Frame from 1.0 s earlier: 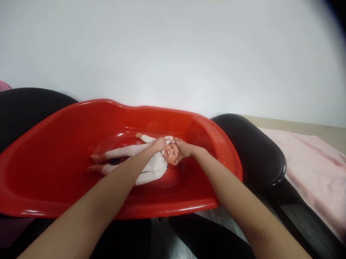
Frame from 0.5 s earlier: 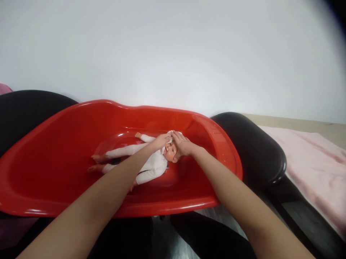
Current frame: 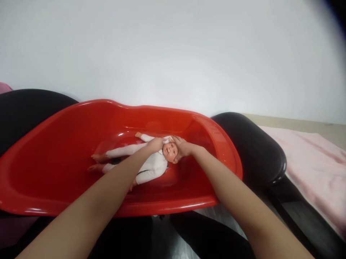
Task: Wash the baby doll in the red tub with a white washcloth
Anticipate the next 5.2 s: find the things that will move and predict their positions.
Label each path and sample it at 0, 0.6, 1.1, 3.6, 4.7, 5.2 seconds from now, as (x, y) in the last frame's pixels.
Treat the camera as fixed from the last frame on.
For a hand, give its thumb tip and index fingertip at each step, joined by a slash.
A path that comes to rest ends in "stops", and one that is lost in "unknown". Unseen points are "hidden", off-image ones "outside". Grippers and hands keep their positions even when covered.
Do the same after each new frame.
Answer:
white washcloth with yellow print: (167, 140) (168, 140) hidden (148, 135) hidden (140, 134)
left hand: (164, 142)/(168, 142) (171, 140)/(173, 142) unknown
right hand: (176, 165)/(172, 136) (176, 165)/(172, 135) (176, 164)/(172, 135) (175, 162)/(172, 141) (174, 161)/(172, 144) (174, 161)/(172, 145)

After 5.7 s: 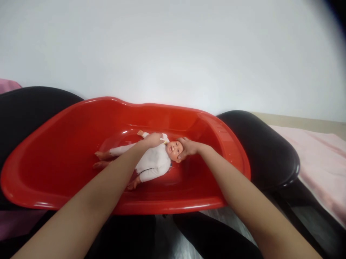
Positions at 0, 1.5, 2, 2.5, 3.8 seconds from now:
white washcloth with yellow print: (163, 138) (150, 138) hidden hidden (120, 142)
left hand: (164, 140)/(162, 139) (149, 145)/(154, 141) unknown

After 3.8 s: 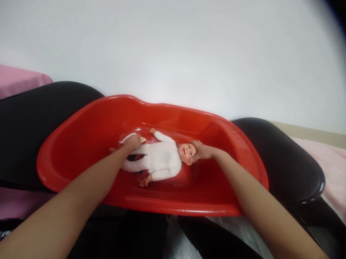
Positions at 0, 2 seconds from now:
white washcloth with yellow print: (133, 139) (158, 137)
left hand: (145, 136)/(144, 139) (160, 146)/(158, 146)

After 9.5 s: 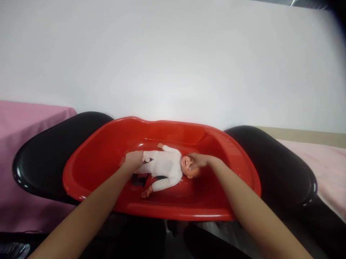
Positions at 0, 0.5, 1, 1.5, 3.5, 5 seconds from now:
white washcloth with yellow print: (142, 157) (156, 155) (152, 158) (166, 161) (164, 157) (168, 159)
baby doll: (164, 164) (166, 164) (165, 164) (161, 171) stops
left hand: (149, 159)/(143, 157) (155, 148)/(155, 148) (156, 145)/(158, 148) (165, 165)/(170, 158) (157, 147)/(155, 138) (151, 148)/(150, 139)
right hand: (190, 171)/(186, 161) (190, 171)/(186, 160) (190, 171)/(186, 161) (179, 177)/(171, 159) unknown

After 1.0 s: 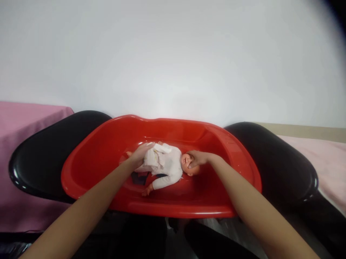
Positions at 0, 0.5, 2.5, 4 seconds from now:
white washcloth with yellow print: (152, 157) (166, 160) (164, 156) (167, 157)
baby doll: (165, 163) (161, 169) stops
left hand: (156, 144)/(157, 146) (165, 163)/(170, 156) (156, 146)/(154, 136) (150, 146)/(149, 138)
right hand: (190, 169)/(186, 159) (179, 175)/(170, 158) unknown

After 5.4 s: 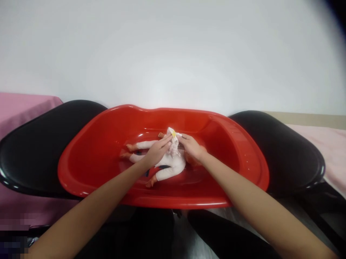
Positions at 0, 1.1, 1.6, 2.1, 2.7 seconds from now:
white washcloth with yellow print: (172, 142) (165, 153) (152, 156) (167, 158) (164, 162)
baby doll: (168, 160) (168, 159) (168, 155) (170, 153) (170, 153)
left hand: (171, 144)/(176, 136) (168, 167)/(174, 154) (151, 164)/(159, 153) (166, 172)/(174, 168) (161, 164)/(169, 163)
right hand: (176, 136)/(173, 140) (179, 145)/(176, 142) (190, 165)/(186, 143) (191, 165)/(185, 146) (190, 164)/(185, 147)

